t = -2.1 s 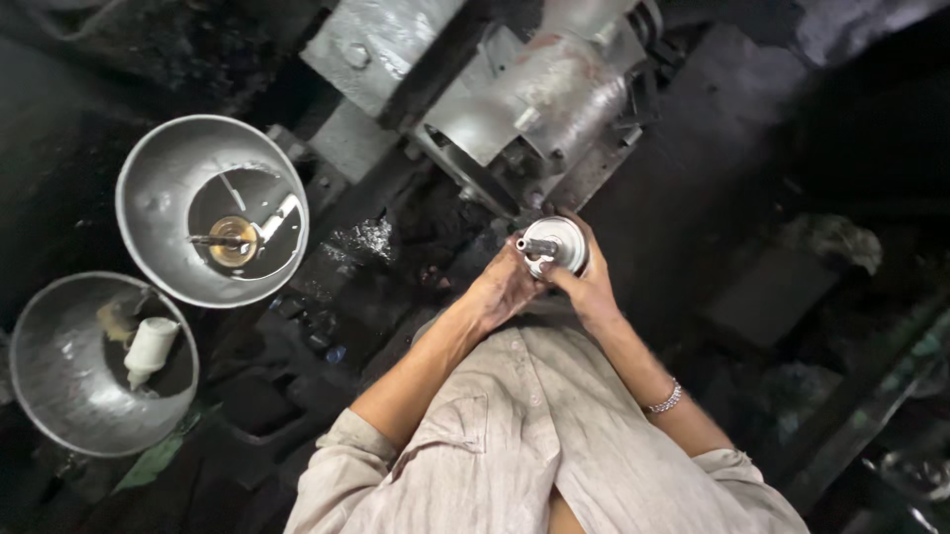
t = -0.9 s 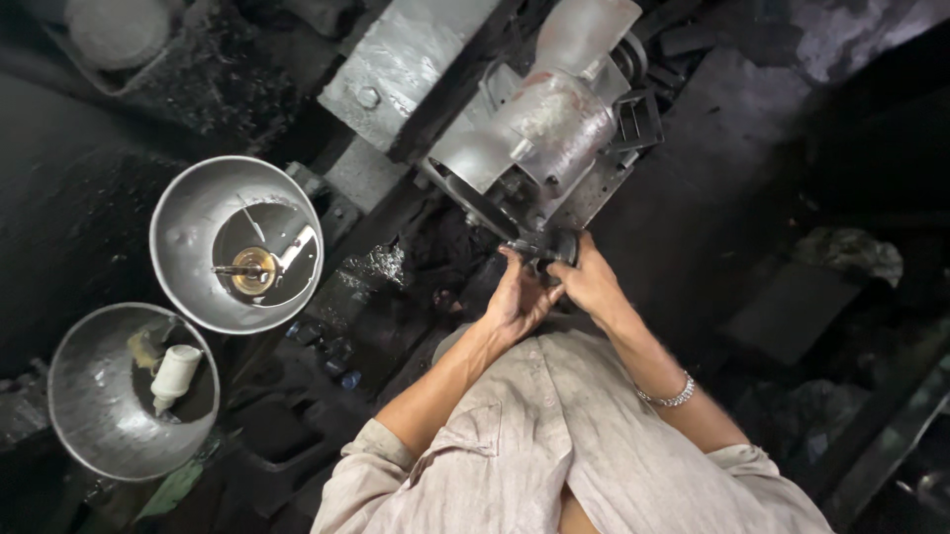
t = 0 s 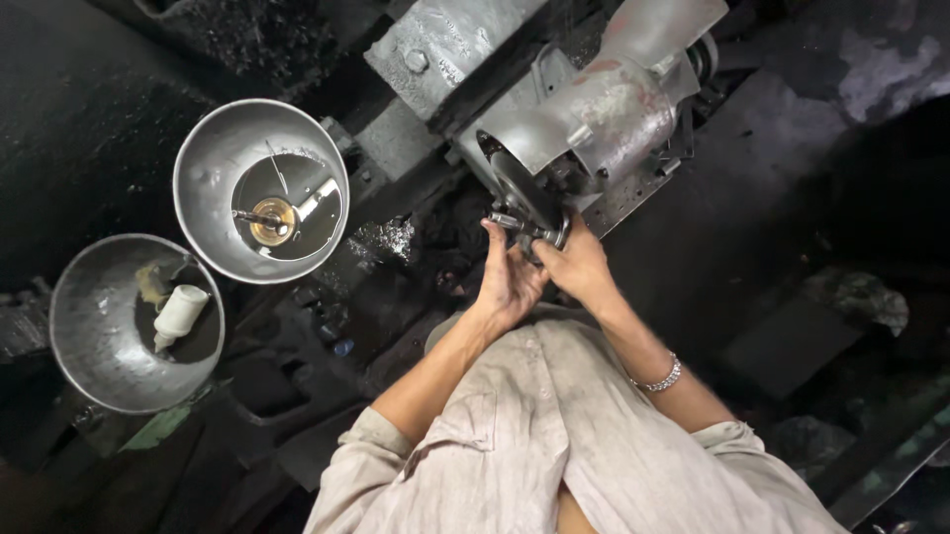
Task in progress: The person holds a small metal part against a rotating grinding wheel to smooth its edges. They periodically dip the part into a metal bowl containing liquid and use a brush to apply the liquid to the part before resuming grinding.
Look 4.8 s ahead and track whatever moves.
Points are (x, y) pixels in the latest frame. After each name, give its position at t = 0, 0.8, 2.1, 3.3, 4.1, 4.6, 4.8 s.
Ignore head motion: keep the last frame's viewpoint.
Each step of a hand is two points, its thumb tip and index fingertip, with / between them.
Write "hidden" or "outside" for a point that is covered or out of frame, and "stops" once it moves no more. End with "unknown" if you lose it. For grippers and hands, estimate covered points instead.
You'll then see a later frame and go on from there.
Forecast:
round metal flange with shaft: (539, 230) (571, 249) (537, 229) (554, 245) (555, 243) (604, 255) (603, 264)
left hand: (484, 220)/(553, 223) (519, 235)/(577, 235) (487, 224)/(550, 224) (495, 241)/(558, 236) (507, 230)/(564, 230) (560, 252)/(601, 244) (549, 263)/(598, 244)
right hand: (538, 243)/(558, 201) (569, 262)/(591, 230) (536, 243)/(533, 229) (548, 262)/(554, 233) (556, 257)/(561, 226) (595, 272)/(624, 231) (591, 285)/(629, 235)

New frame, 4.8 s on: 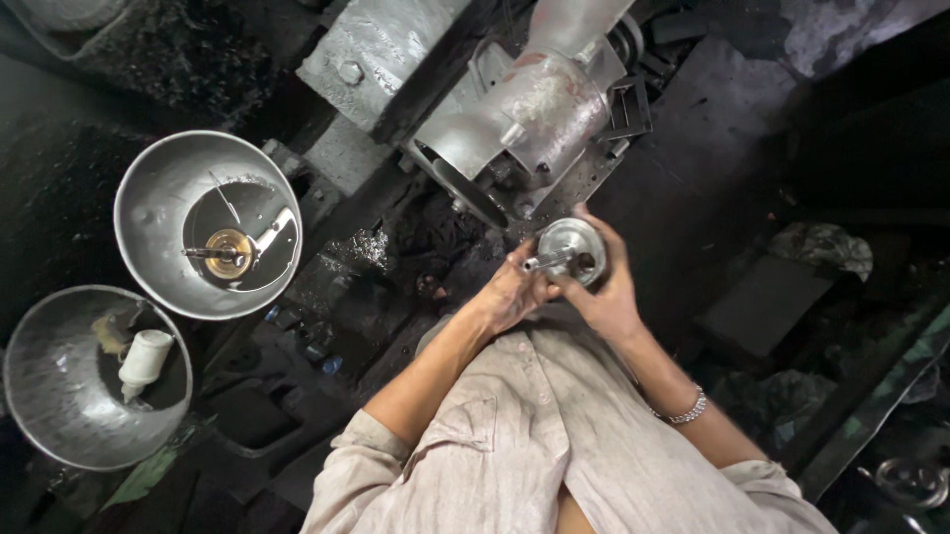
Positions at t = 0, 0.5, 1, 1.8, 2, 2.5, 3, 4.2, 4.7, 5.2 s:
round metal flange with shaft: (566, 254) (501, 230) (534, 239) (506, 234) (506, 228) (547, 238) (547, 254) (572, 271) (516, 234) (515, 228)
left hand: (512, 260)/(560, 233) (441, 233)/(516, 220) (482, 232)/(542, 223) (441, 237)/(513, 223) (446, 233)/(519, 216) (494, 229)/(555, 226) (492, 251)/(542, 243) (503, 271)/(580, 245) (450, 236)/(521, 229) (459, 225)/(525, 219)
right hand: (556, 276)/(586, 222) (504, 247)/(517, 209) (536, 254)/(551, 222) (507, 253)/(510, 206) (511, 246)/(513, 199) (545, 263)/(554, 218) (540, 277)/(548, 229) (563, 291)/(609, 237) (515, 250)/(516, 230) (519, 246)/(510, 226)

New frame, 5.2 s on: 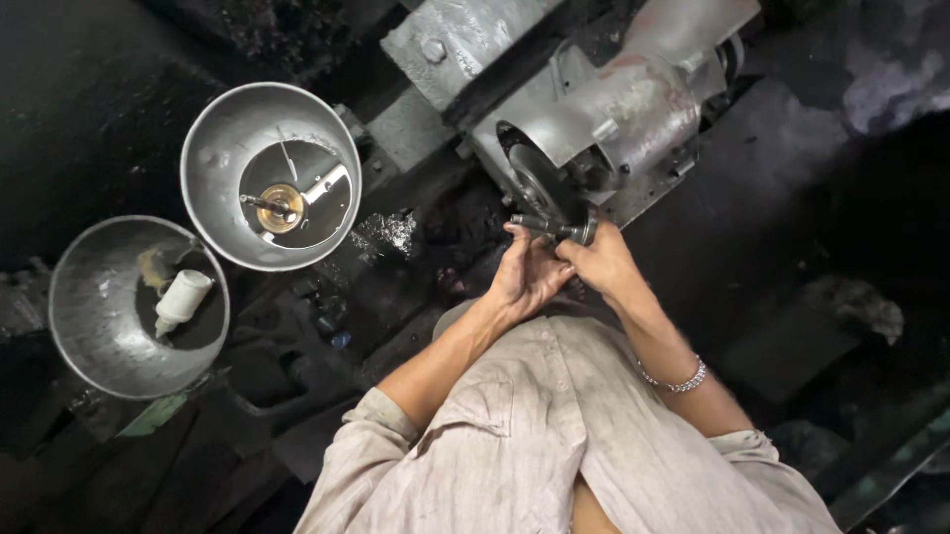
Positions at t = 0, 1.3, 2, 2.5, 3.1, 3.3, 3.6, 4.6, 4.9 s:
round metal flange with shaft: (563, 230) (553, 226) (601, 264) (547, 230) (573, 242) (598, 255) (593, 267) (585, 240) (617, 269)
left hand: (509, 218)/(573, 223) (498, 218)/(564, 217) (537, 252)/(611, 247) (497, 219)/(558, 215) (527, 227)/(585, 238) (549, 238)/(595, 243) (532, 257)/(599, 253) (533, 226)/(599, 227) (557, 265)/(614, 253)
right hand: (562, 249)/(556, 227) (552, 238)/(561, 210) (582, 304)/(641, 246) (546, 248)/(549, 228) (572, 261)/(581, 238) (586, 271)/(607, 232) (574, 295)/(607, 241) (586, 256)/(600, 226) (606, 298)/(659, 247)

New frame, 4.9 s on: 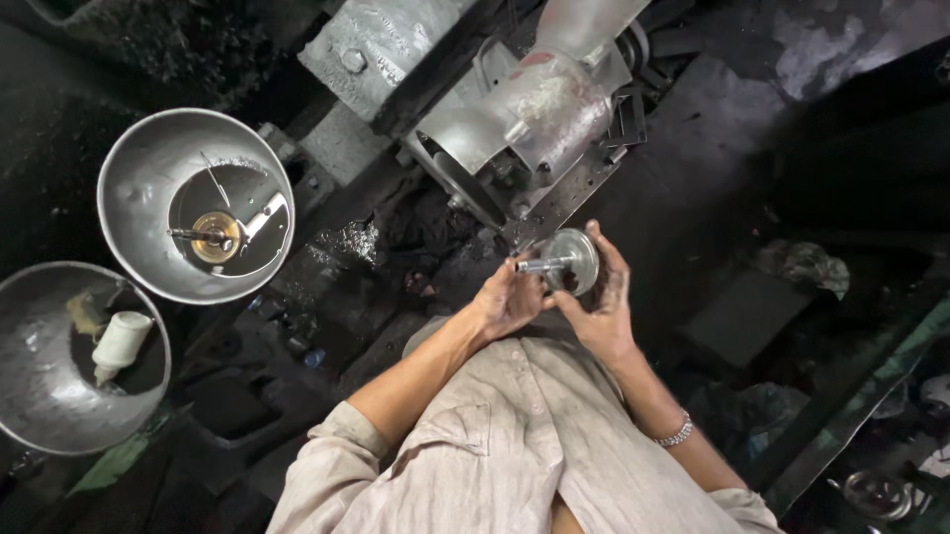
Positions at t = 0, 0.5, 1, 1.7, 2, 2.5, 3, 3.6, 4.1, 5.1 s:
round metal flange with shaft: (563, 263) (503, 228) (529, 230) (537, 251) (500, 221) (521, 224) (550, 259) (516, 242) (521, 268) (266, 411)
left hand: (503, 265)/(560, 246) (442, 226)/(514, 221) (472, 222)/(541, 215) (493, 241)/(535, 233) (440, 226)/(506, 210) (469, 220)/(527, 219) (534, 253)/(549, 246) (520, 227)/(538, 235) (506, 248)/(516, 240) (231, 411)/(255, 372)
right hand: (555, 292)/(599, 237) (501, 244)/(498, 216) (532, 250)/(543, 214) (526, 270)/(539, 226) (499, 244)/(497, 214) (524, 246)/(526, 218) (556, 276)/(568, 215) (506, 226)/(513, 220) (514, 254)/(498, 243) (219, 312)/(201, 290)

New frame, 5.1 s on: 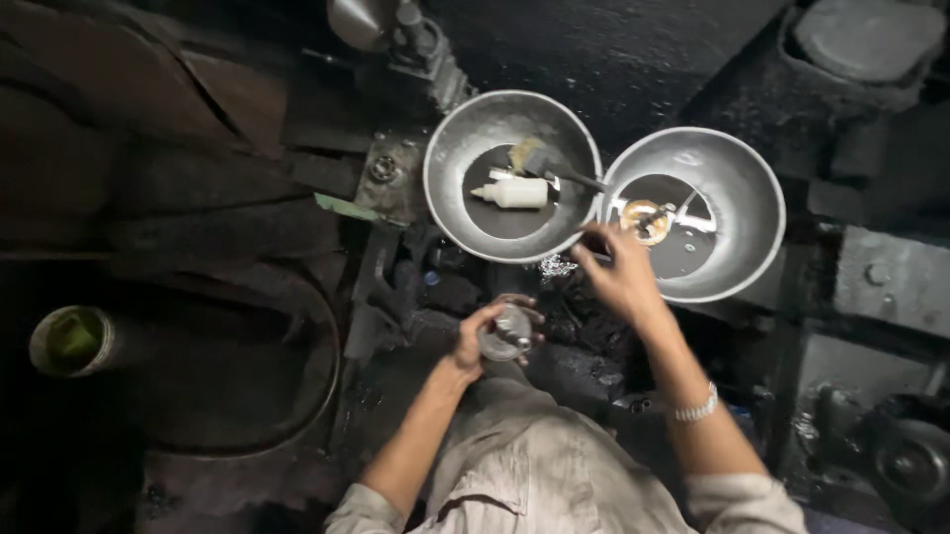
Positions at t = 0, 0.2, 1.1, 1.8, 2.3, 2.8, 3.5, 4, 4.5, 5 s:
round metal flange with shaft: (506, 332) (456, 318) (499, 213) (531, 195) (548, 209) (533, 205) (512, 181) (512, 188) (508, 196) (504, 210)
black-handled paintbrush: (555, 169) (559, 169) (542, 175) (572, 247) (605, 145) (590, 142) (539, 217) (549, 228) (576, 245) (634, 171)
left hand: (497, 306)/(529, 303) (448, 290)/(482, 287) (466, 184)/(493, 180) (493, 148)/(546, 153) (521, 151)/(575, 174) (501, 162)/(545, 170) (481, 161)/(512, 142) (486, 166)/(515, 149) (478, 170)/(511, 154) (480, 181)/(503, 168)
right hand: (577, 254)/(585, 229) (594, 215)/(585, 172) (523, 179)/(535, 160) (555, 242)/(549, 223) (579, 168)/(585, 154) (569, 152)/(579, 137) (536, 223)/(529, 200) (548, 235)/(540, 220) (556, 233)/(557, 231) (599, 173)/(608, 165)

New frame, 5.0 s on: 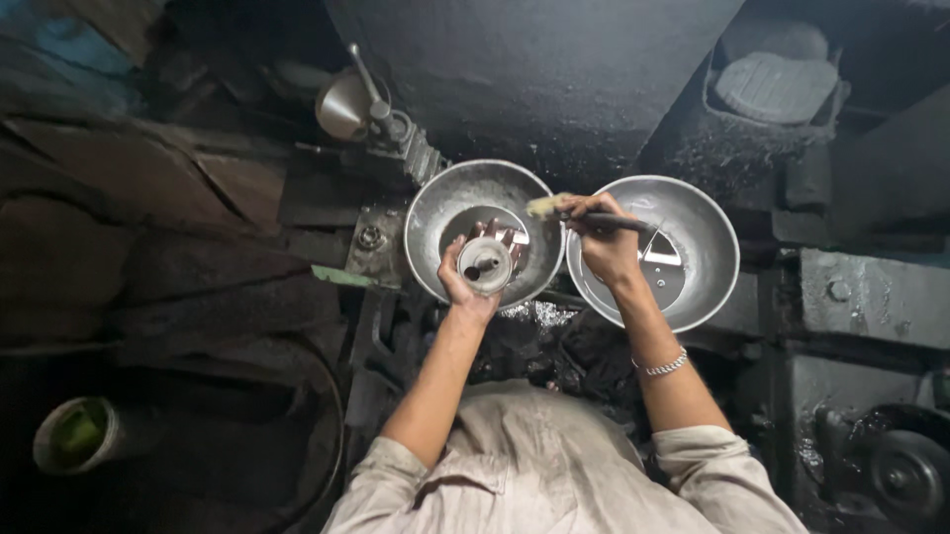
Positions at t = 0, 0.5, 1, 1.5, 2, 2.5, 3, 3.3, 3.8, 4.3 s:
round metal flange with shaft: (484, 264) (499, 275) (483, 251) (510, 278) (491, 270) (477, 255) (486, 267) (491, 263) stops
black-handled paintbrush: (589, 218) (538, 219) (503, 284) (546, 227) (553, 243) (515, 304) (561, 209) (597, 223) (555, 237) (544, 237)
left hand: (458, 240)/(479, 226) (465, 245)/(491, 230) (453, 241)/(470, 225) (477, 241)/(511, 234) (470, 233)/(496, 226) (448, 236)/(469, 216) (471, 234)/(497, 229) (466, 236)/(486, 237) (469, 242)/(489, 240) (480, 248)/(478, 241)
right hand: (563, 223)/(568, 215) (522, 238)/(527, 227) (498, 292)/(490, 279) (529, 240)/(532, 228) (531, 246)/(540, 235) (503, 304)/(497, 291) (541, 220)/(544, 207) (569, 225)/(582, 213) (529, 243)/(534, 228) (516, 247)/(526, 233)

